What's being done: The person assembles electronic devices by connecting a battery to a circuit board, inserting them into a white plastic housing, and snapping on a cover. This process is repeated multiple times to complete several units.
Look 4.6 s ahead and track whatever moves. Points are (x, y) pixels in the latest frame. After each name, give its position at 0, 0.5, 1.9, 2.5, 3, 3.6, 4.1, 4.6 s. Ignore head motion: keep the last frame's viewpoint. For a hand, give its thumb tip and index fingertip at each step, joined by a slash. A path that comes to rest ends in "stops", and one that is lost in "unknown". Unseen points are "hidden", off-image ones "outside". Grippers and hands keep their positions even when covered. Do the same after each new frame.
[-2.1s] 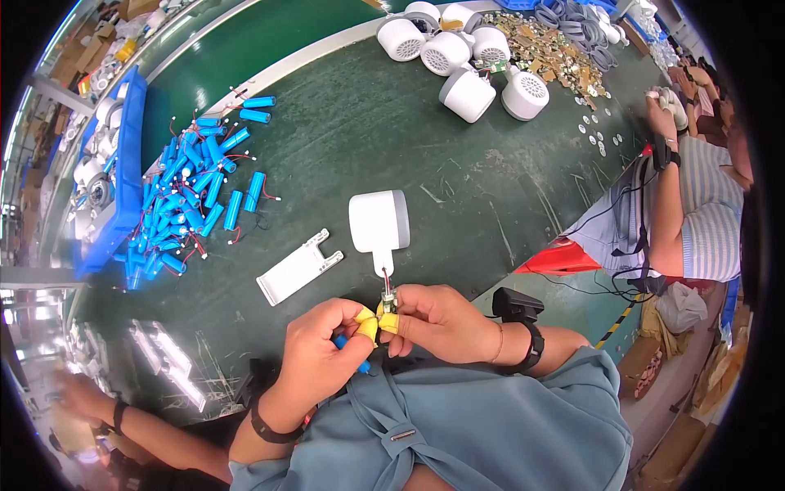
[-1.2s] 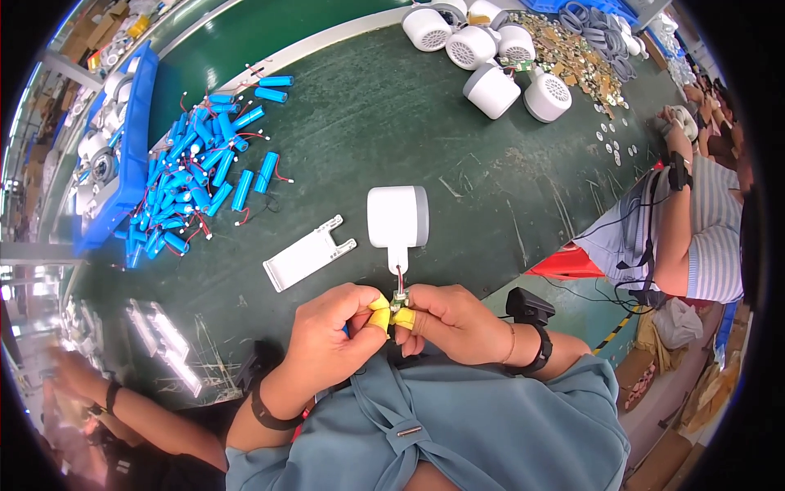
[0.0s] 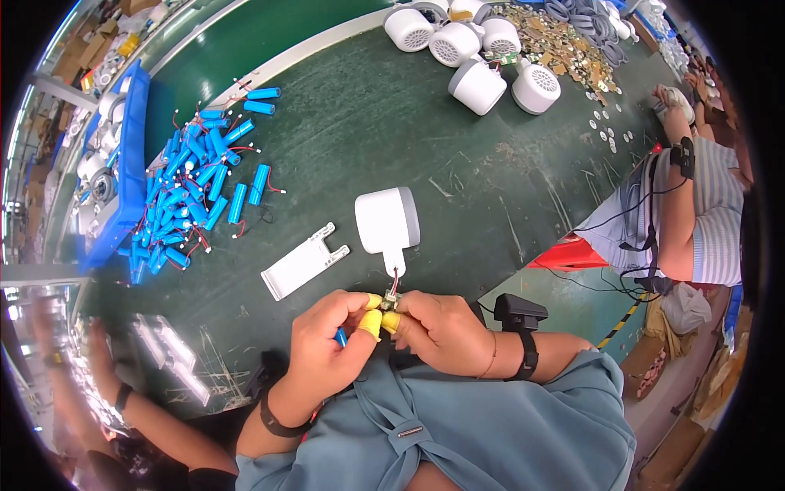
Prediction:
white fan head with circuit board: (386, 221) (384, 223) (387, 223) (381, 229) (398, 220) (387, 212) (304, 282) (100, 332)
blue battery with wires: (341, 338) hidden (315, 322) (318, 319) hidden hidden hidden (116, 347)
white plastic handle housing: (303, 264) (303, 264) (313, 317) (313, 313) hidden hidden (205, 366) (116, 347)
left hand: (367, 322)/(370, 305) (377, 320)/(375, 303) (306, 342)/(272, 292) (309, 345)/(277, 293) (393, 323)/(382, 270) (400, 312)/(364, 255) (246, 326)/(247, 276) (99, 339)/(90, 338)
right hand: (393, 321)/(390, 314) (383, 329)/(400, 322) (347, 321)/(329, 309) (353, 354)/(334, 345) (439, 267)/(423, 249) (418, 272)/(393, 253) (405, 289)/(388, 274) (400, 300)/(383, 286)

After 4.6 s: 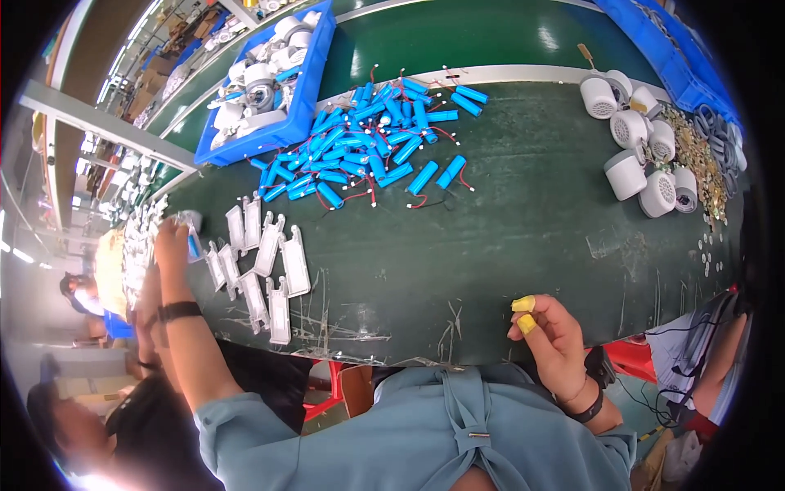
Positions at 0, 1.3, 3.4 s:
white fan head with circuit board: (626, 176) (539, 213) (512, 248)
left hand: (180, 229)/(170, 223) (452, 182)/(466, 175) (457, 328)/(464, 309)
right hand: (524, 325)/(517, 307) (584, 232)/(572, 198) (490, 331)/(477, 330)

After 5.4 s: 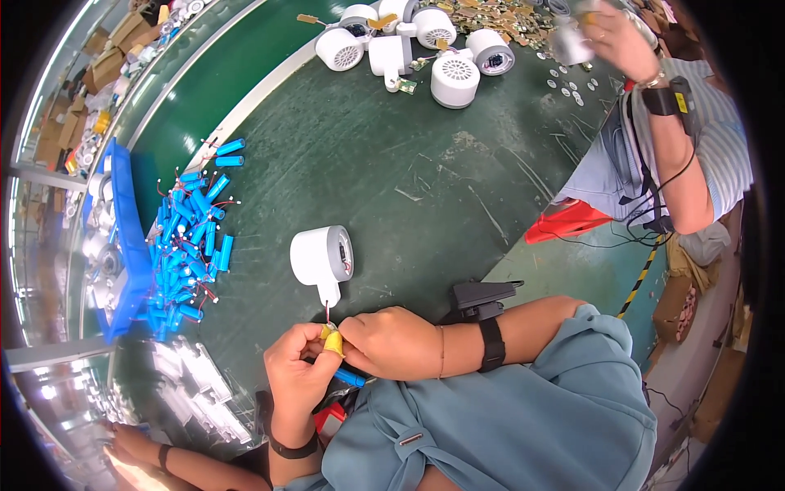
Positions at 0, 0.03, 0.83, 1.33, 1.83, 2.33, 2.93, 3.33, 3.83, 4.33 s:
white fan head with circuit board: (321, 255) (321, 255) (320, 259) (326, 258) (327, 244) (326, 245) (324, 240) (321, 242) (216, 387) hidden
blue battery with wires: (348, 377) (348, 377) (345, 377) (344, 364) (342, 351) (318, 325) (303, 335) (231, 360) (181, 374) (153, 381)
white plastic handle housing: hidden hidden hidden (207, 366) (295, 343) (310, 319) (302, 333) (307, 322) (181, 389) (154, 378)
left hand: (334, 341)/(328, 333) (332, 340)/(327, 333) (335, 345)/(330, 330) (225, 376)/(211, 366) (292, 384)/(280, 368) (304, 356)/(264, 324) (307, 359)/(264, 328) (358, 337)/(333, 297) (154, 388)/(153, 373) (132, 374)/(123, 372)
right hand: (344, 351)/(357, 340) (344, 351)/(357, 340) (342, 352)/(356, 340) (351, 370)/(332, 360) (372, 347)/(347, 340) (355, 319)/(329, 310) (335, 331)/(312, 323) (405, 217)/(381, 204) (414, 103)/(414, 83) (405, 92)/(412, 85)

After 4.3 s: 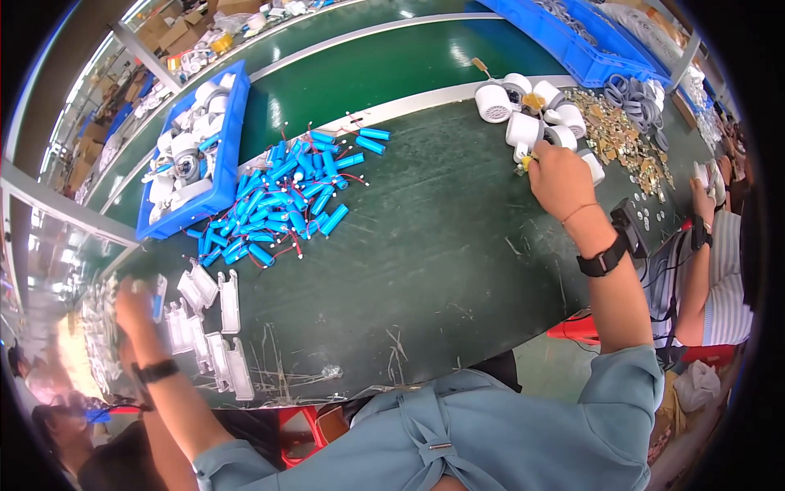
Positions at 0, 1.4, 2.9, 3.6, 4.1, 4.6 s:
white plastic handle housing: hidden (232, 303) (232, 303) (232, 303) (232, 303) (277, 314)
left hand: (140, 283)/(130, 276) (394, 329)/(403, 319) (401, 328)/(407, 312) (407, 327)/(405, 314) (287, 316)/(276, 300) (279, 353)/(266, 335)
right hand: (531, 164)/(536, 161) (433, 325)/(421, 331) (425, 333)/(431, 325) (414, 337)/(426, 330) (416, 358)/(402, 338) (424, 372)/(396, 350)

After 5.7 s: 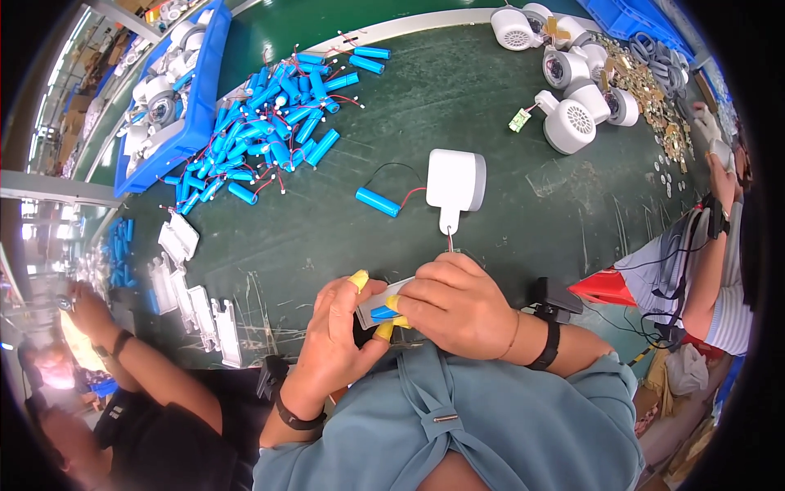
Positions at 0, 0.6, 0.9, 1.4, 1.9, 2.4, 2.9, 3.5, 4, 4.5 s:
white fan head with circuit board: (455, 180) (457, 181) (451, 189) (166, 244) (118, 274) stops
white fan head with circuit board: (569, 126) (569, 126) (569, 126) (569, 126) (569, 126) (569, 126) (574, 114) (571, 115) (503, 158) (485, 177)
blue battery with wires: (388, 312) (384, 300) (408, 307) hidden hidden hidden (135, 243) (135, 243) (135, 243) hidden
blue battery with wires: (378, 203) (378, 203) (378, 203) (378, 203) (378, 203) (378, 203) (378, 203) (378, 203) (320, 285) (350, 265)
white plastic handle housing: (383, 306) (395, 299) (427, 308) hidden hidden hidden (137, 241) stops
white plastic handle housing: hidden hidden hidden hidden hidden hidden (218, 331) (241, 300) (297, 233) (297, 233)
white plastic handle housing: hidden hidden hidden hidden hidden hidden (201, 308) (233, 265) (275, 213) (275, 213)
left hand: (381, 326)/(363, 274) (383, 328)/(375, 272) (422, 321)/(430, 291) (105, 273)/(118, 268) (153, 247)/(146, 235) (185, 321)/(173, 306) (241, 331)/(205, 320) (259, 301)/(223, 282) (322, 267)/(319, 232) (362, 264)/(371, 244)
right hand: (414, 317)/(404, 304) (449, 297)/(437, 281) (472, 259)/(469, 238) (463, 257)/(455, 238) (458, 253)/(453, 234) (515, 124)/(508, 122) (525, 98)/(516, 101) (526, 109)/(514, 108) (467, 231)/(453, 236) (448, 255)/(441, 266)

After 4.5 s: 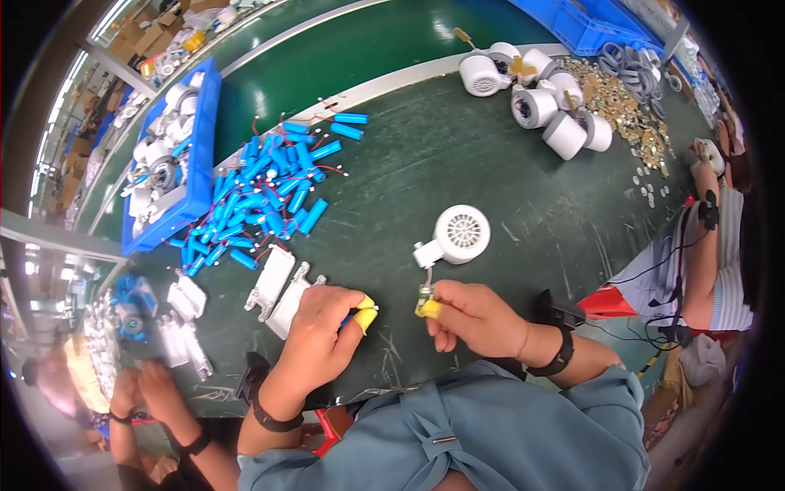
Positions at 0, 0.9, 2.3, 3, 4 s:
white fan head with circuit board: (461, 233) (448, 254) (455, 245) (453, 251) (444, 252)
blue battery with wires: (345, 323) hidden hidden hidden (379, 344)
white plastic handle housing: (292, 304) (292, 304) (292, 304) (292, 304) (364, 348)
left hand: (357, 320)/(363, 302) (398, 332)/(401, 312) (400, 321)/(401, 300) (400, 324)/(399, 303) (356, 368)/(331, 341)
right hand: (434, 306)/(430, 316) (428, 322)/(422, 311) (417, 325)/(429, 315) (416, 327)/(422, 316) (409, 344)/(397, 334)

